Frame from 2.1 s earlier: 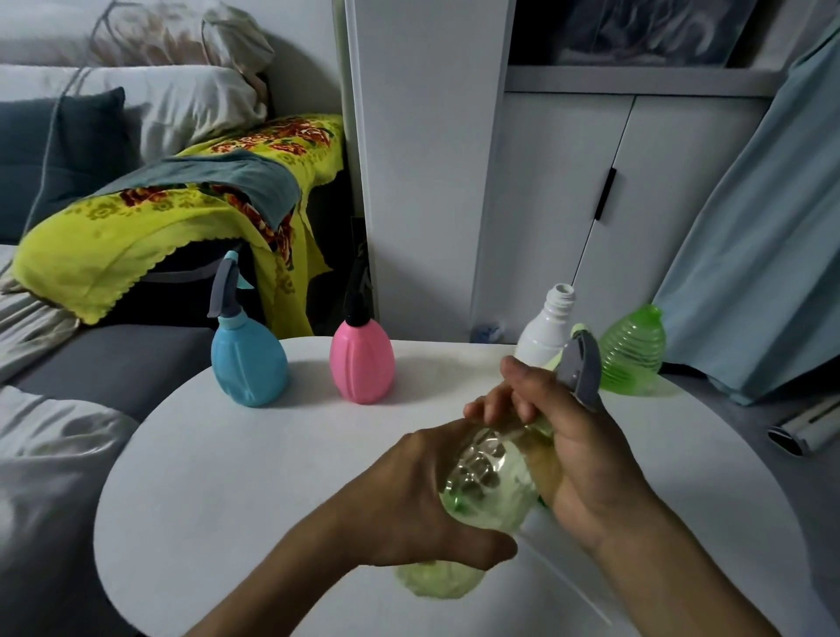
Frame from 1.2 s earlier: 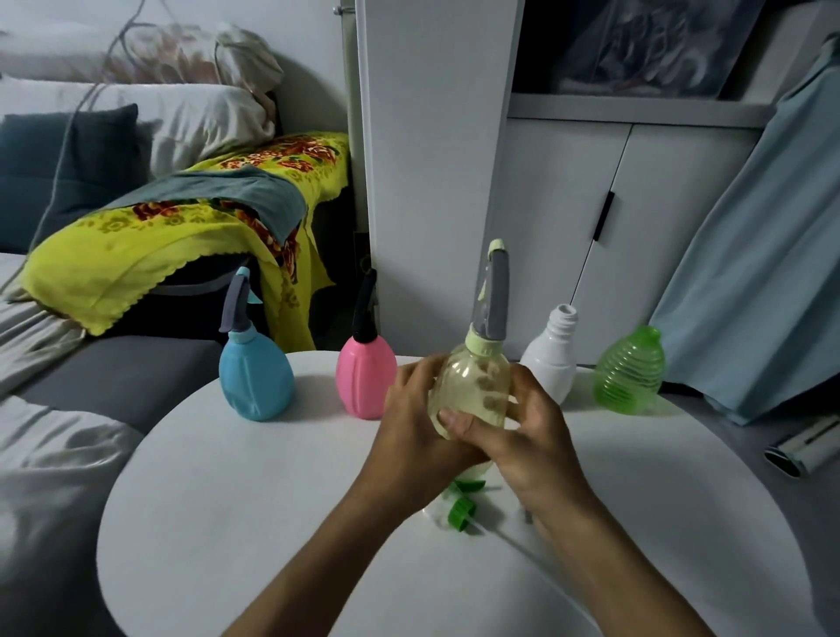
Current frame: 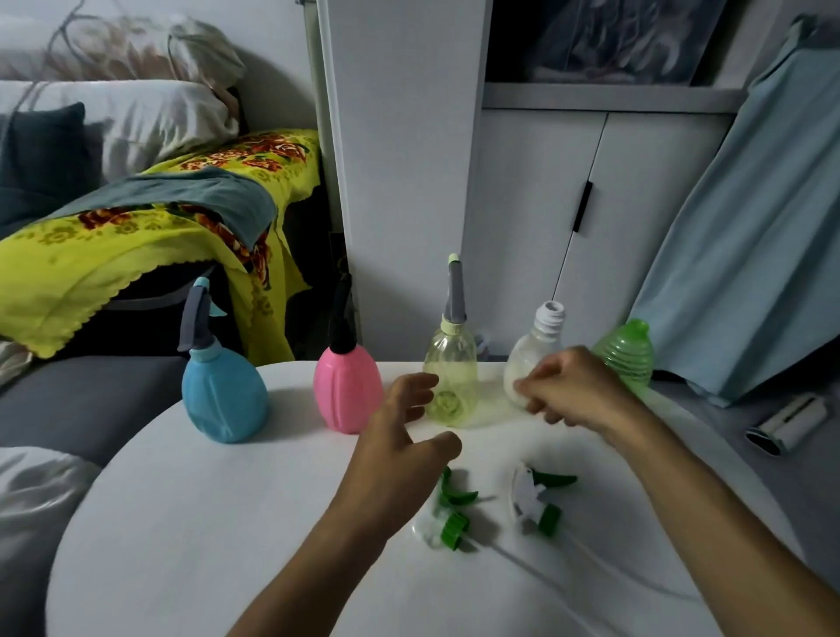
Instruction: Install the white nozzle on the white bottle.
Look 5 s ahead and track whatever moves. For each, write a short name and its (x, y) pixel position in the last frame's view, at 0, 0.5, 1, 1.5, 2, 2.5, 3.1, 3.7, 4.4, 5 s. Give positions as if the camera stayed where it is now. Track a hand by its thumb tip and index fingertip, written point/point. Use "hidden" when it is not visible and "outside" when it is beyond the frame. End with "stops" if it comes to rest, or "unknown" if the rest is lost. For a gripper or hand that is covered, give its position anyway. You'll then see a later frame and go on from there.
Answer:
white bottle: (534, 355) (544, 362) (468, 498) (403, 460) (363, 427) (391, 435) (414, 441) (415, 451) (405, 460) (401, 471)
translucent white spray nozzle with green trigger: (442, 514) (442, 514) (444, 509) (446, 504) (521, 386) (718, 298) (535, 378) (515, 390) (505, 390) (518, 444)
left hand: (455, 439)/(443, 377) (460, 462)/(455, 395) (507, 535)/(485, 419) (426, 501)/(403, 436) (385, 469)/(357, 401) (402, 484)/(376, 414) (424, 488)/(400, 419) (418, 502)/(400, 420) (423, 512)/(406, 426) (405, 524)/(401, 433)
right hand: (512, 386)/(527, 394) (535, 328)/(553, 312) (463, 466)/(466, 401) (435, 541)/(460, 503) (501, 439)/(507, 416) (679, 328)/(674, 304) (494, 423)/(495, 385) (533, 388)/(472, 399) (486, 454)/(513, 324) (487, 486)/(484, 410)

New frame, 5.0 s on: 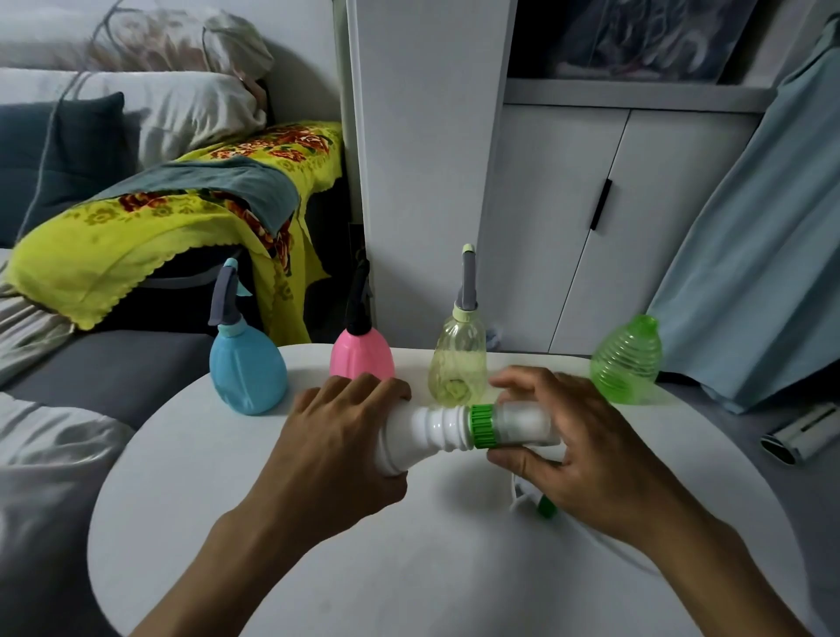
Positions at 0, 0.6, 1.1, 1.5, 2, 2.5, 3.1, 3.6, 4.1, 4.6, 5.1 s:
white bottle: (407, 436) (396, 434) (399, 435) (409, 437) (405, 433) (412, 437) (438, 455) (442, 478) (478, 532) (498, 522) (505, 507)
translucent white spray nozzle with green trigger: (518, 424) (506, 431) (510, 435) (521, 438) (517, 437) (523, 442) (553, 395) (523, 347) (569, 380) (592, 382) (596, 375)
left hand: (409, 491)/(409, 407) (389, 472)/(392, 393) (389, 468)/(391, 391) (392, 465)/(395, 390) (388, 457)/(392, 386) (397, 463)/(400, 390) (463, 511)/(450, 420) (477, 511)/(474, 441) (491, 585)/(507, 518) (523, 558)/(518, 503) (533, 543)/(518, 483)
right hand: (486, 456)/(487, 388) (469, 454)/(486, 403) (467, 449)/(489, 395) (478, 445)/(495, 394) (480, 454)/(490, 390) (494, 440)/(492, 398) (586, 375)/(487, 367) (528, 368)/(478, 352) (509, 428)/(487, 431) (492, 415)/(526, 438) (501, 405)/(534, 442)

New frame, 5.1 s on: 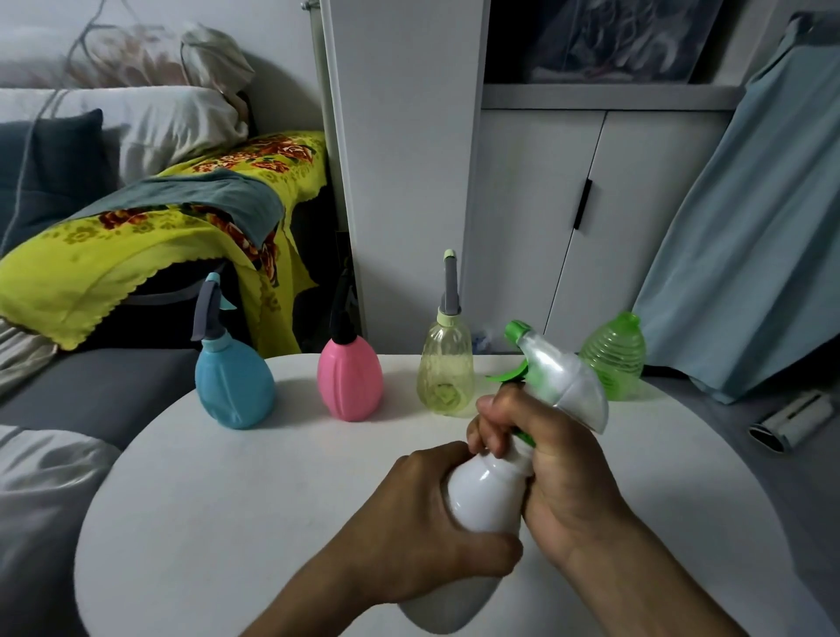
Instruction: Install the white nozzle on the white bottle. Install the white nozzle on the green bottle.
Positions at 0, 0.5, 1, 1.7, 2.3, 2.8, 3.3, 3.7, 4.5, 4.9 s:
white bottle: (479, 512) (503, 484) (529, 414) (542, 367) stops
translucent white spray nozzle with green trigger: (558, 380) (613, 360) (556, 294) (564, 293) stops
green ribbed bottle: (613, 355) (613, 355) (613, 355) (613, 355) (613, 355) (662, 340) (490, 465) (457, 438) (440, 448) (447, 446)
white spray nozzle with dark green trigger: (521, 491) (521, 491) (521, 491) (521, 491) (521, 491) (521, 491) (521, 491) (513, 478) (659, 335) (547, 375)
left hand: (517, 546)/(502, 486) (533, 559)/(494, 449) (502, 448)/(463, 387) (458, 414)/(452, 399) (466, 437)/(466, 418) (466, 434)/(466, 413) (529, 514)/(490, 408) (483, 498)/(450, 399) (452, 500)/(441, 408) (459, 502)/(442, 401)
right hand: (481, 410)/(512, 445) (528, 375)/(558, 396) (489, 379)/(501, 360) (508, 370)/(541, 341) (605, 342)/(670, 313) (638, 319)/(670, 317) (540, 435)/(526, 400) (512, 485)/(523, 478) (653, 345)/(626, 325) (533, 401)/(518, 367)

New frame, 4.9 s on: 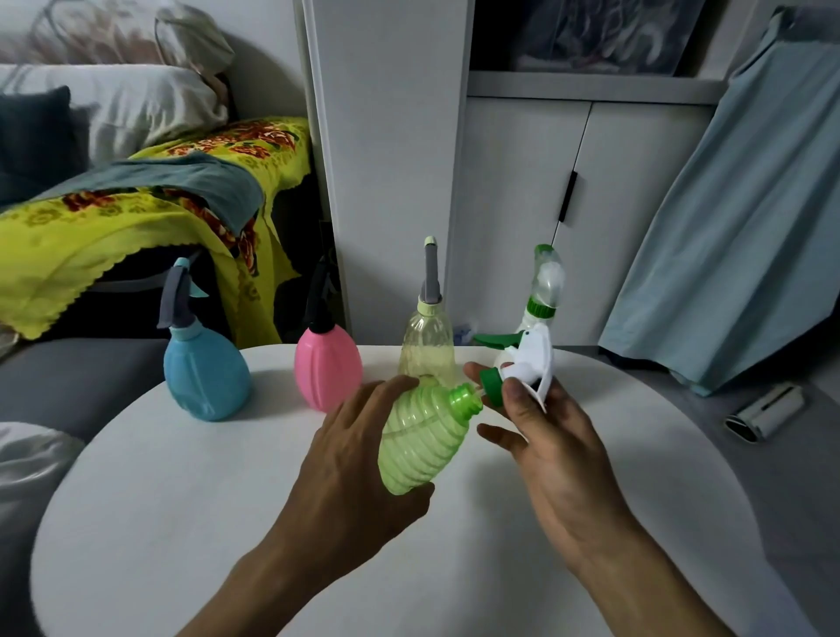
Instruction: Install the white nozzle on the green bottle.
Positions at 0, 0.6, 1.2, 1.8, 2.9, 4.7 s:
green ribbed bottle: (421, 435) (401, 429) (393, 451) (404, 448) (409, 439) (458, 447)
white spray nozzle with dark green trigger: (525, 363) (500, 384) (487, 447) (495, 444) (494, 445) (559, 328)
left hand: (434, 492)/(418, 389) (404, 483)/(399, 377) (386, 506)/(412, 397) (382, 499)/(411, 399) (381, 501)/(408, 398) (461, 480)/(446, 402)
right hand: (509, 389)/(496, 355) (468, 404)/(518, 340) (449, 470)/(449, 429) (460, 453)/(464, 410) (440, 470)/(464, 400) (530, 359)/(497, 363)

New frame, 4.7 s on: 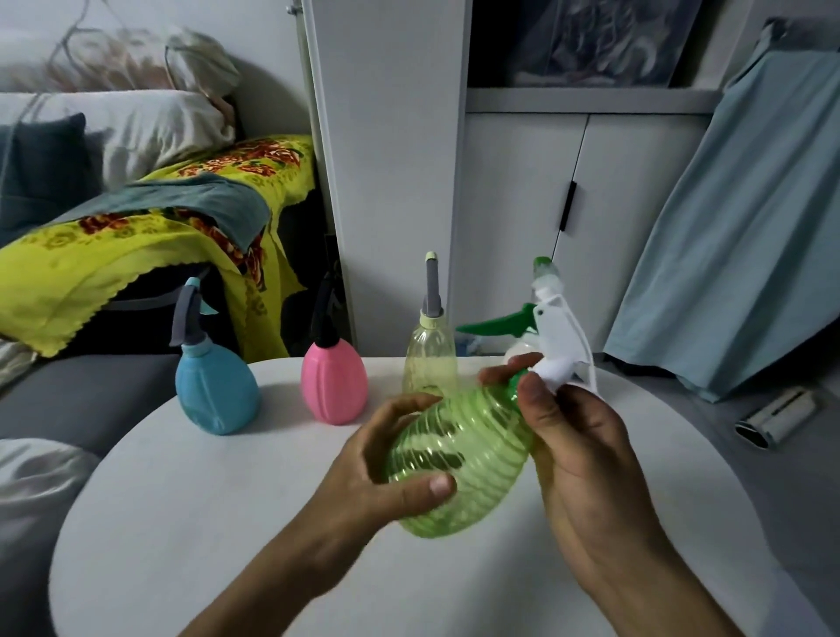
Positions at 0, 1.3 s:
green ribbed bottle: (458, 460) (572, 363)
white spray nozzle with dark green trigger: (551, 344) (637, 255)
left hand: (461, 492)/(448, 415) (431, 416)/(461, 425)
right hand: (524, 375)/(494, 377) (531, 393)/(586, 324)

